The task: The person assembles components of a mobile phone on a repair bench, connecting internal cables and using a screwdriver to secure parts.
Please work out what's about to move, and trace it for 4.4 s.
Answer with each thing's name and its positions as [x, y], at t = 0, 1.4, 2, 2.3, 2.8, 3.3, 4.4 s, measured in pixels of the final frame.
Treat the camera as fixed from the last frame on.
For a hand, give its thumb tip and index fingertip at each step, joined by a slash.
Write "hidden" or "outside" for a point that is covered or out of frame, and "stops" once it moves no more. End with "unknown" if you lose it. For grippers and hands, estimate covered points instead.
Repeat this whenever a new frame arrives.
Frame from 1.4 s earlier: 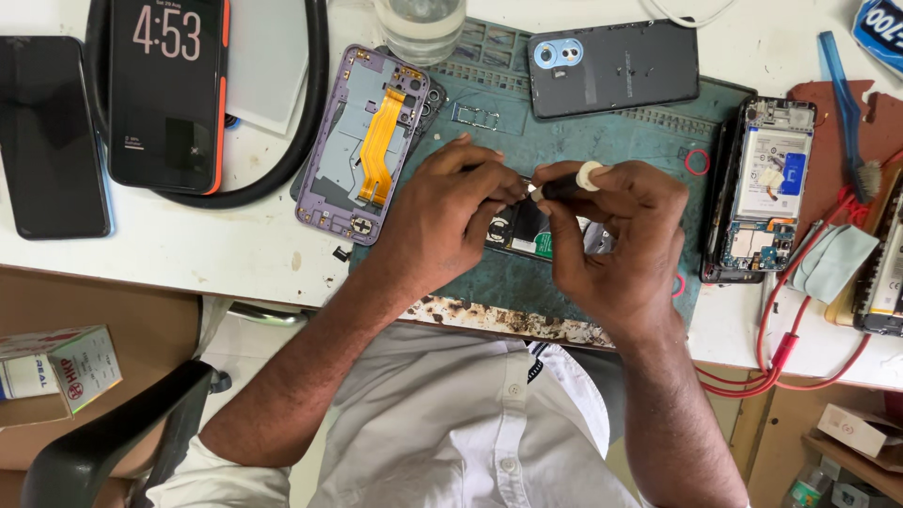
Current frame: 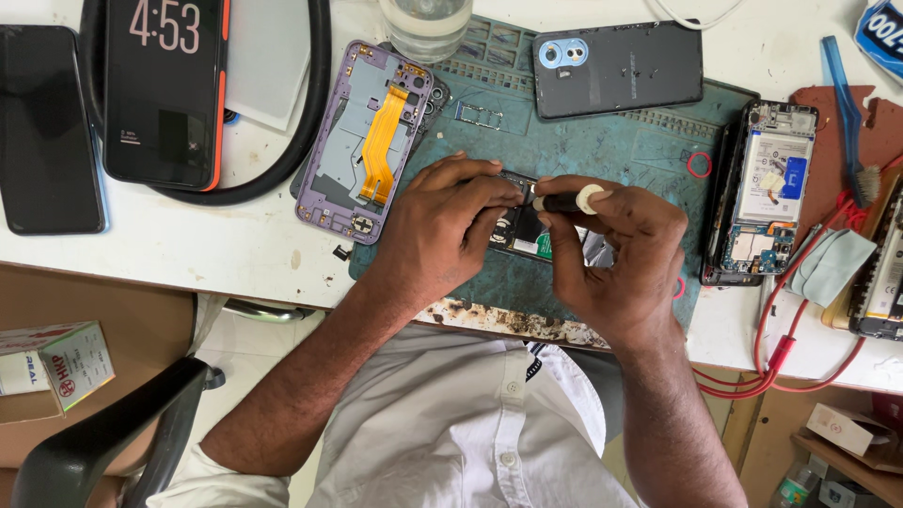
black screwdriver with cream cap: [563, 202] [556, 210] [525, 216] [536, 211] [542, 210] [751, 214] [647, 223]
left hand: [505, 206]/[511, 194] [592, 62]/[593, 54] [613, 91]/[613, 92] [611, 76]/[628, 67] [610, 66]/[619, 59] [620, 75]/[625, 59] [519, 216]/[480, 203]
right hand: [553, 213]/[608, 196] [521, 210]/[571, 203] [535, 213]/[546, 214] [529, 209]/[549, 207] [531, 217]/[556, 211] [738, 197]/[827, 229] [612, 209]/[728, 206]

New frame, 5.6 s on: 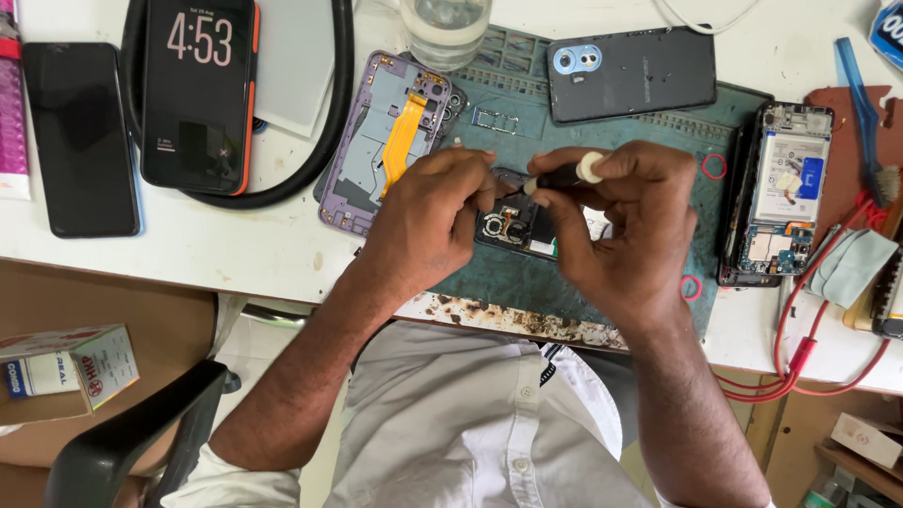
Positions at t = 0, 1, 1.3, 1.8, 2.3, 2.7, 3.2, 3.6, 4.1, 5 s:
black screwdriver with cream cap: [562, 175] [523, 184] [546, 176] [550, 170] [532, 178] [537, 181] [591, 155] [578, 159] [544, 142] [551, 143]
left hand: [460, 198]/[474, 199] [470, 174]/[481, 163] [494, 160]/[501, 159] [507, 157]/[497, 157] [504, 157]/[499, 159] [511, 137]/[507, 145] [484, 167]/[503, 160] [483, 174]/[503, 163] stops
right hand: [550, 186]/[607, 164] [518, 191]/[561, 169] [524, 190]/[573, 158] [520, 194]/[584, 158] [520, 197]/[571, 174] [512, 191]/[566, 169] [579, 155]/[644, 158] [565, 155]/[621, 155] [511, 157]/[573, 122] [524, 164]/[587, 129]

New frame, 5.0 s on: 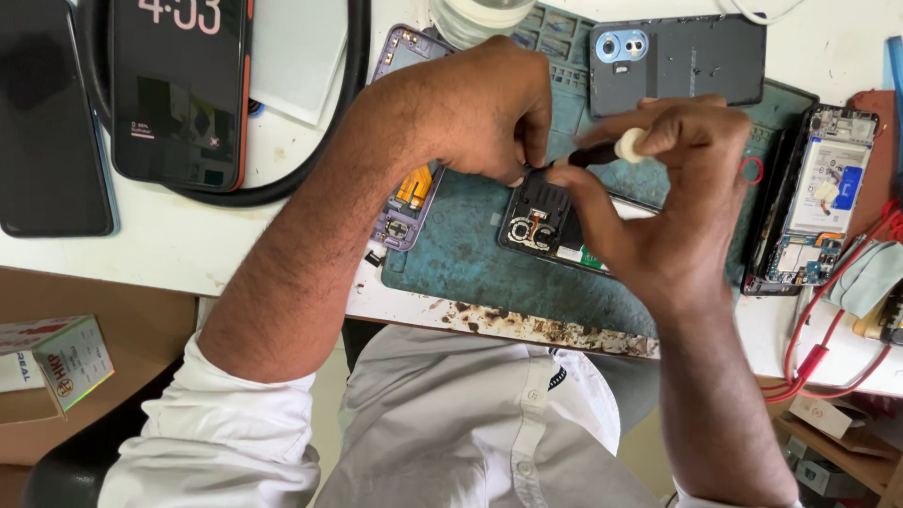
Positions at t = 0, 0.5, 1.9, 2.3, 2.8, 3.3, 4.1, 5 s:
black screwdriver with cream cap: [600, 154] [581, 160] [605, 195] [552, 232] [548, 225] [581, 215] [663, 230] [842, 205]
left hand: [511, 180]/[532, 160] [512, 178]/[531, 158] [511, 176]/[536, 157] [510, 174]/[532, 156] [574, 131]/[571, 126] [597, 134]/[585, 122] [602, 121]/[597, 108] [706, 46]/[703, 37]
right hand: [562, 172]/[649, 144] [554, 170]/[634, 142] [574, 187]/[658, 170] [528, 243]/[582, 229] [534, 234]/[584, 217] [542, 223]/[619, 200] [598, 235]/[713, 239] [805, 197]/[902, 217]

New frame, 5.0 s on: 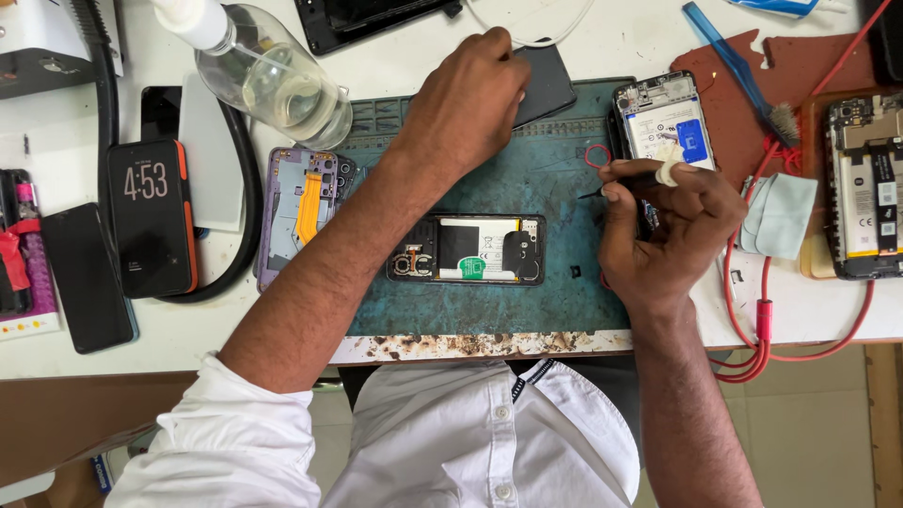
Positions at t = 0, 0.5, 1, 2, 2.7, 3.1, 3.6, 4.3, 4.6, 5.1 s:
black screwdriver with cream cap: [638, 181] [642, 189] [648, 236] [626, 250] [575, 219] [650, 213] [687, 238] [656, 284] [640, 290] [634, 282]
left hand: [515, 94]/[510, 89] [521, 88]/[513, 74] [507, 210]/[523, 222] [507, 224]/[521, 236] [517, 252]/[521, 233] [540, 257]/[541, 237] [527, 247]/[519, 235] [506, 253]/[475, 238] [502, 260]/[474, 244] [507, 263]/[468, 241]
right hand: [618, 183]/[676, 176] [620, 186]/[679, 183] [621, 226]/[742, 225] [599, 221]/[699, 253] [552, 220]/[620, 217] [620, 216]/[711, 221] [650, 238]/[757, 245] [613, 268]/[729, 290] [607, 279]/[751, 287] [590, 270]/[698, 240]

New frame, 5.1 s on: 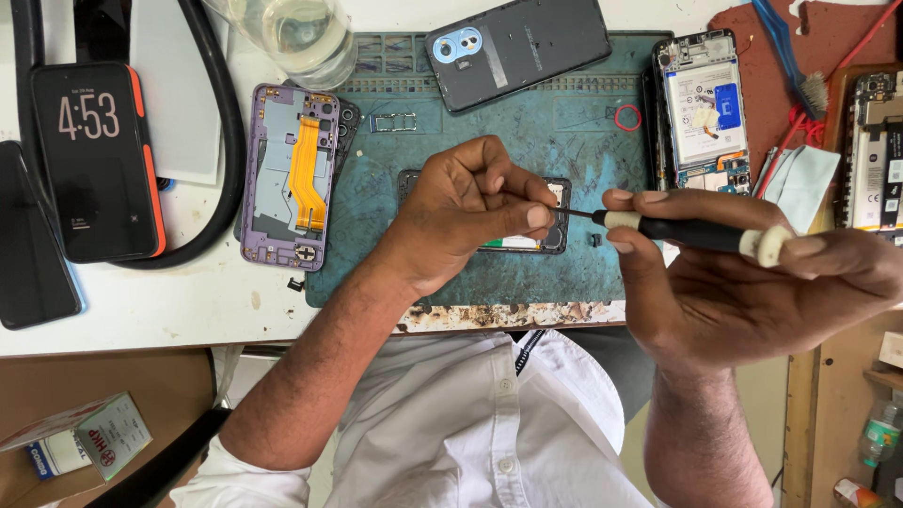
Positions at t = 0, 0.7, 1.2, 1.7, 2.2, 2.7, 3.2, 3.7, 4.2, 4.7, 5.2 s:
black screwdriver with cream cap: [680, 231] [603, 162] [589, 165] [589, 153] [603, 146] [590, 149] [601, 138] [729, 173] [694, 201] [700, 179] [603, 213]
left hand: [534, 212]/[489, 188] [527, 200]/[524, 197] [522, 202]/[525, 191] [500, 130]/[514, 107] [484, 73]/[512, 62] [501, 48]/outside [534, 37]/[538, 17] [558, 153]/[551, 147] [530, 166]/[526, 179] [545, 191]/[514, 185] [545, 226]/[544, 218]
right hand: [627, 220]/[761, 183] [577, 177]/[650, 154] [561, 166]/[634, 143] [575, 164]/[622, 137] [564, 151]/[635, 128] [553, 159]/[630, 132] [562, 147]/[628, 130] [698, 161]/[826, 165] [646, 172]/[721, 156] [660, 184]/[808, 148] [585, 228]/[649, 205]

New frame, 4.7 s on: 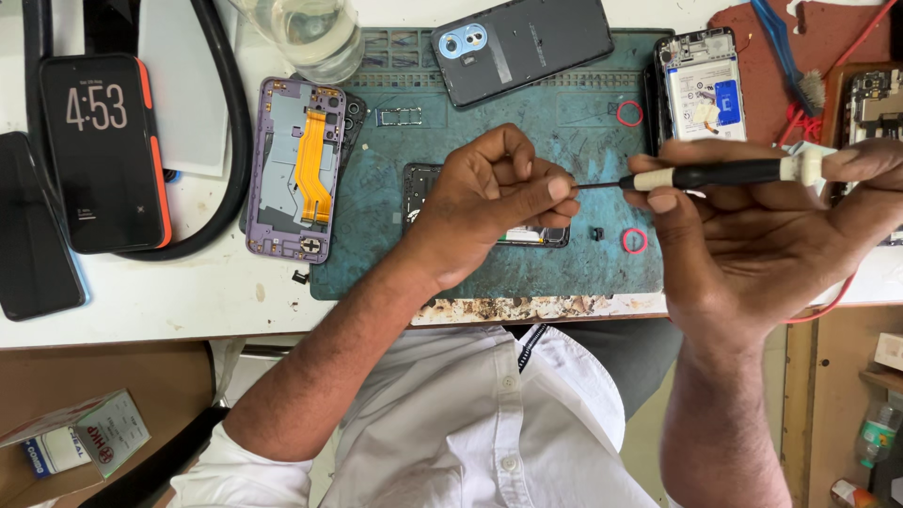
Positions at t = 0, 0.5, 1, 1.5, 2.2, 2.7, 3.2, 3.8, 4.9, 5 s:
black screwdriver with cream cap: [713, 174] [615, 208] [606, 214] [606, 216] [616, 220] [620, 209] [620, 202] [612, 193] [682, 180] [693, 189]
left hand: [556, 186]/[524, 180] [553, 222]/[553, 213] [540, 225]/[549, 212] [549, 225]/[548, 211] [541, 226]/[547, 221] [528, 133]/[540, 106] [509, 44]/[518, 33] [513, 31]/[523, 9] [510, 128]/[497, 121] [514, 138]/[497, 124]
right hand: [672, 179]/[821, 144] [595, 223]/[662, 200] [591, 225]/[648, 207] [586, 218]/[646, 207] [581, 226]/[668, 215] [605, 223]/[658, 207] [591, 202]/[654, 190] [600, 209]/[655, 190] [655, 172]/[754, 186] [660, 189]/[769, 194]

